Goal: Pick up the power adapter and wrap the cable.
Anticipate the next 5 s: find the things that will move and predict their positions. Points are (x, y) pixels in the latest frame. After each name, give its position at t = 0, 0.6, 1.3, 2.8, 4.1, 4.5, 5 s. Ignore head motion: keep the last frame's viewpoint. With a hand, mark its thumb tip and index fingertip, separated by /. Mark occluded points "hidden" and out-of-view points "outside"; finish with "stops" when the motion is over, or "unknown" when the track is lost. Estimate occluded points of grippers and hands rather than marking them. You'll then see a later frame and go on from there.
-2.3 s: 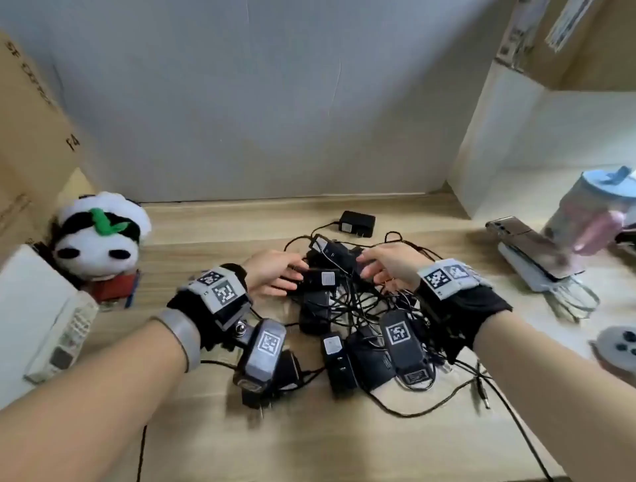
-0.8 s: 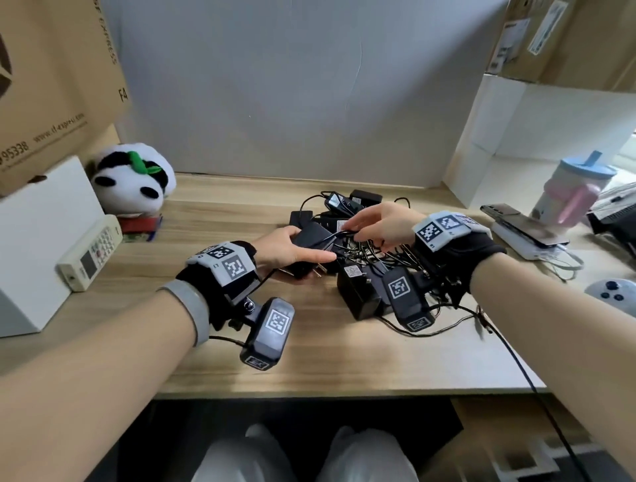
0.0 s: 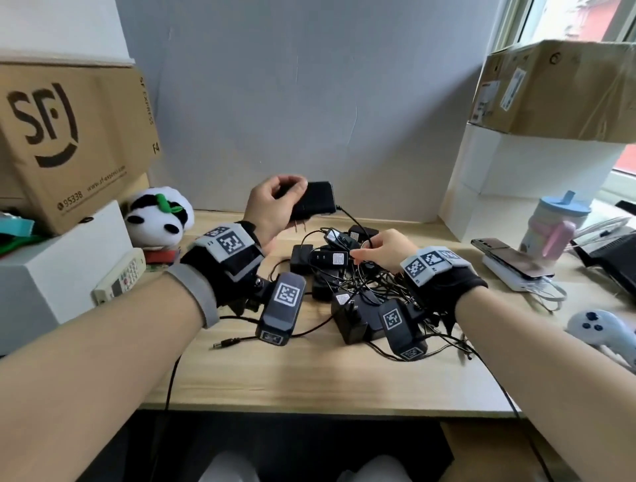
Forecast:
black power adapter with cable: (311, 200) (286, 185) (219, 179) (339, 189) (361, 200) (350, 178) (343, 186)
left hand: (305, 184)/(304, 183) (269, 158)/(274, 178) (205, 177)/(202, 180) (335, 183)/(339, 189) (349, 192)/(356, 197) (341, 183)/(343, 179) (338, 191)/(330, 180)
right hand: (349, 249)/(355, 259) (412, 128)/(397, 147) (456, 204)/(451, 199) (342, 221)/(346, 229) (370, 174)/(371, 187) (351, 205)/(352, 219) (346, 202)/(342, 213)

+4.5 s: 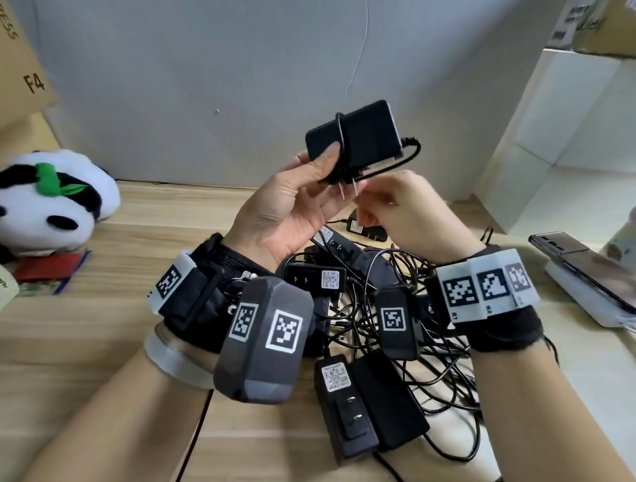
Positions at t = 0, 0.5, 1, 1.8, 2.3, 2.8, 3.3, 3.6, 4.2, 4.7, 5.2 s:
black power adapter with cable: (355, 140) (340, 156) (367, 195) (337, 148) (347, 185) (371, 160) (373, 151) (348, 111) (165, 132) (310, 109) (293, 119)
left hand: (336, 152)/(340, 143) (332, 165)/(316, 144) (344, 195)/(355, 165) (315, 163)/(313, 155) (322, 187)/(333, 163) (343, 178)/(357, 148) (342, 179)/(371, 157) (323, 150)/(351, 127) (178, 147)/(183, 148) (293, 138)/(311, 127) (283, 145)/(282, 130)
right hand: (355, 192)/(356, 220) (346, 190)/(337, 210) (378, 150)/(391, 163) (344, 209)/(332, 227) (385, 155)/(391, 176) (374, 179)/(362, 183) (342, 215)/(347, 227) (346, 221)/(340, 232) (459, 152)/(429, 171) (399, 171)/(393, 156) (378, 167)/(363, 184)

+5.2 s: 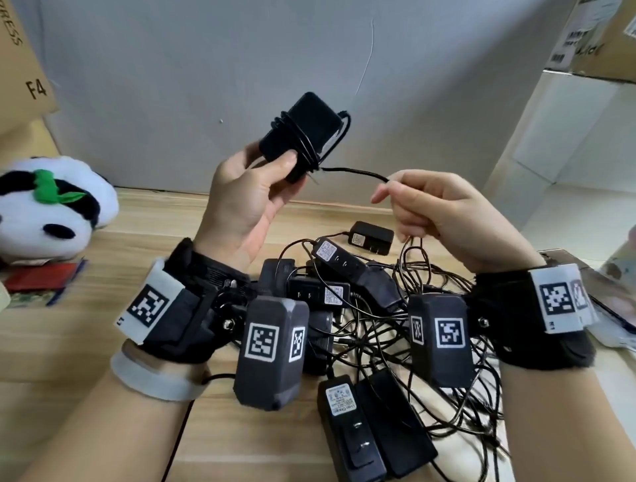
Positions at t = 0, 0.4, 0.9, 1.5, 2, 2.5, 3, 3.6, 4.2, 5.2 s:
black power adapter with cable: (302, 135) (358, 209) (358, 154) (349, 191) (355, 187) (392, 264) (365, 188) (317, 159) (339, 183) (357, 206)
left hand: (291, 160)/(290, 145) (340, 220)/(349, 186) (341, 177)/(344, 155) (334, 202)/(335, 176) (344, 196)/(350, 185) (376, 250)/(390, 246) (352, 191)/(381, 181) (309, 173)/(317, 167) (329, 186)/(327, 170) (350, 209)/(355, 189)
right hand: (387, 185)/(371, 202) (419, 160)/(404, 188) (375, 204)/(361, 234) (452, 141)/(450, 147) (476, 120)/(453, 128) (525, 111)/(511, 136) (460, 146)/(447, 181) (396, 185)/(383, 235) (449, 142)/(426, 144) (409, 168)/(394, 168)

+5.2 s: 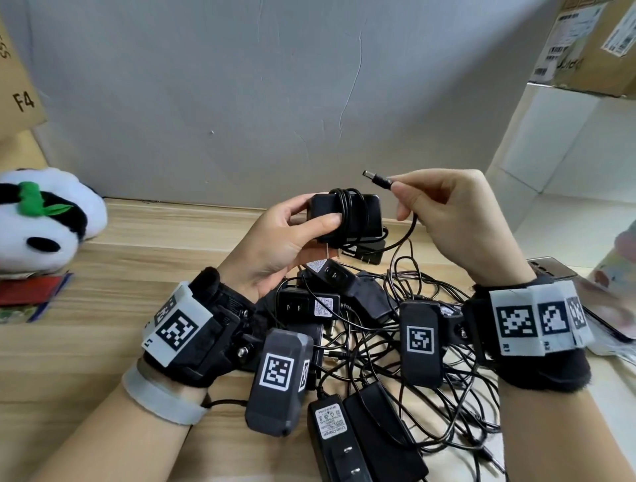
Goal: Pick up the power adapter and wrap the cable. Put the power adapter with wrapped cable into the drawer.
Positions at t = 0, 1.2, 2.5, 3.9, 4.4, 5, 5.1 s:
black power adapter with cable: (345, 218) (335, 215) (326, 210) (375, 235) (537, 371) outside outside
left hand: (338, 220)/(344, 200) (332, 213)/(344, 203) (321, 202)/(335, 201) (354, 228)/(371, 211) (489, 356)/(518, 357) outside outside
right hand: (396, 180)/(381, 180) (355, 207)/(356, 210) (358, 208)/(357, 207) (402, 198)/(401, 219) outside/(564, 367) outside outside

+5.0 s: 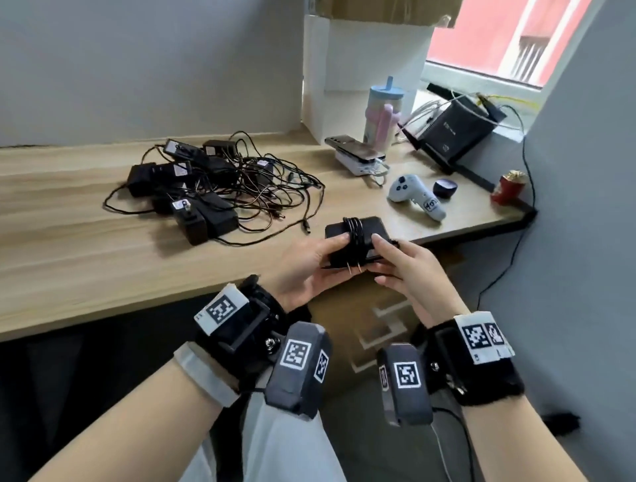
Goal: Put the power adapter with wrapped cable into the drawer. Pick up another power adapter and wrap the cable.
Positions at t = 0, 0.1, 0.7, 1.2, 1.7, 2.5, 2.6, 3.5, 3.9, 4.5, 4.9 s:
black power adapter with cable: (356, 241) (364, 263) (318, 320) (310, 322) (346, 344) (374, 341) (377, 337) (364, 317) stops
wooden drawer with dark interior: (383, 303) (383, 303) (383, 303) (406, 338) (436, 387) (441, 392) stops
left hand: (350, 235)/(363, 238) (356, 257)/(366, 260) (310, 314)/(315, 319) (302, 314)/(309, 317) (340, 338)/(344, 343) (345, 343)/(344, 349) (341, 343)/(336, 349) (361, 363)/(350, 368) (363, 357)/(353, 365) (325, 277)/(328, 292) (181, 195)/(185, 200)
right hand: (372, 236)/(366, 241) (378, 254)/(369, 260) (380, 335)/(382, 307) (428, 343)/(424, 340) (420, 397)/(430, 420) (378, 334)/(379, 346) (382, 331)/(382, 344) (363, 312)/(363, 314) (377, 314)/(376, 313) (329, 249)/(321, 261) (235, 196)/(229, 202)

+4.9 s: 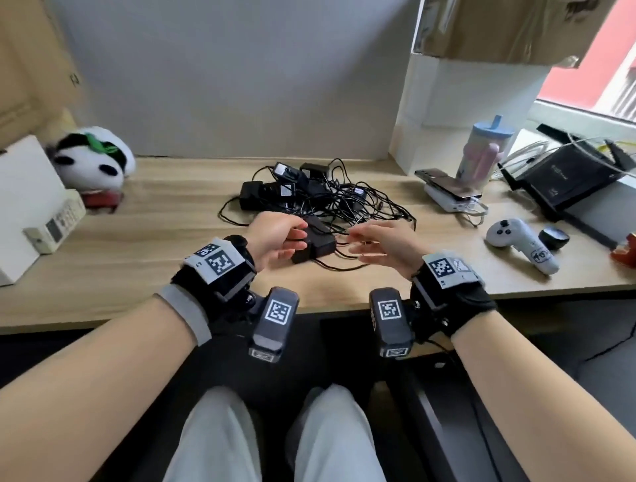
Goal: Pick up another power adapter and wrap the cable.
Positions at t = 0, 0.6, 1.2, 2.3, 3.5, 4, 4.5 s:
black power adapter with cable: (299, 250) (280, 255) (278, 226) (239, 150) (223, 141) (278, 185) (269, 178)
left hand: (304, 223)/(309, 228) (294, 216)/(295, 236) (286, 219)/(292, 210) (243, 145)/(245, 147) (237, 146)/(229, 140) (262, 168)/(277, 175) (257, 162)/(251, 176)
right hand: (352, 230)/(346, 235) (285, 226)/(272, 228) (309, 199)/(291, 180) (343, 52)/(323, 91) (288, 184)/(281, 185) (320, 177)/(326, 192) (294, 208)/(292, 229)

